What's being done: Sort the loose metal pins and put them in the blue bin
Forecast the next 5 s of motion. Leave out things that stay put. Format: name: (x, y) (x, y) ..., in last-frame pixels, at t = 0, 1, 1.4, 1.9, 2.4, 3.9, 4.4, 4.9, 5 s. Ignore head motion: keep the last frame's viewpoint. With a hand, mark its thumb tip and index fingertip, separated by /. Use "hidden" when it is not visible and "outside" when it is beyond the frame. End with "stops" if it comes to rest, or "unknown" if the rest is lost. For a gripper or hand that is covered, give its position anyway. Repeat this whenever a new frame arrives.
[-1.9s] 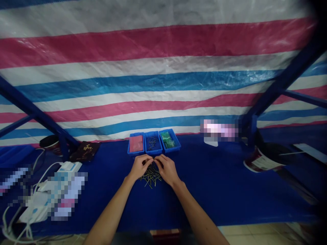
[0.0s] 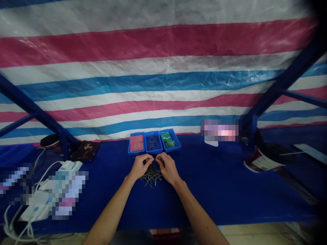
right hand: (159, 159)/(156, 161) (159, 157)/(159, 163) (158, 159)/(155, 157) (159, 157)/(157, 160) (159, 156)/(160, 166) (161, 166)/(159, 169) (158, 155)/(156, 157) (157, 158)/(153, 158) (157, 158)/(153, 158)

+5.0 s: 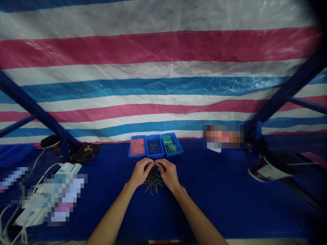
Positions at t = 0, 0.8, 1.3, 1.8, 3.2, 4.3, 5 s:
right hand: (158, 163)/(154, 163) (158, 164)/(155, 167) (158, 165)/(154, 163) (157, 164)/(158, 170) stops

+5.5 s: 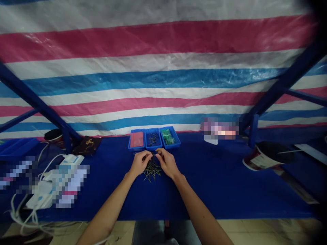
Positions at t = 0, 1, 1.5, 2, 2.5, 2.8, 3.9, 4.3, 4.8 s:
thin metal pin: (154, 154) (154, 155) (153, 155) (149, 146) hidden hidden hidden hidden hidden
left hand: (152, 155)/(152, 158) (152, 155)/(153, 158) (151, 154)/(152, 157) (146, 147)/(147, 147) (145, 153)/(147, 149) (139, 151)/(142, 149) (150, 158)/(152, 155) stops

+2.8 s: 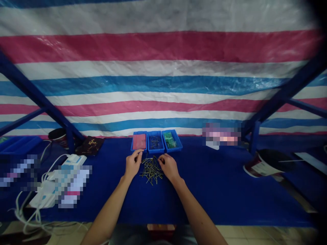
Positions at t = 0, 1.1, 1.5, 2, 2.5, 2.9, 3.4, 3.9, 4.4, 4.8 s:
left hand: (142, 152)/(144, 150) (153, 159)/(155, 157) (153, 161)/(156, 160) stops
right hand: (160, 158)/(160, 160) (160, 158)/(157, 159) (159, 158)/(156, 160) stops

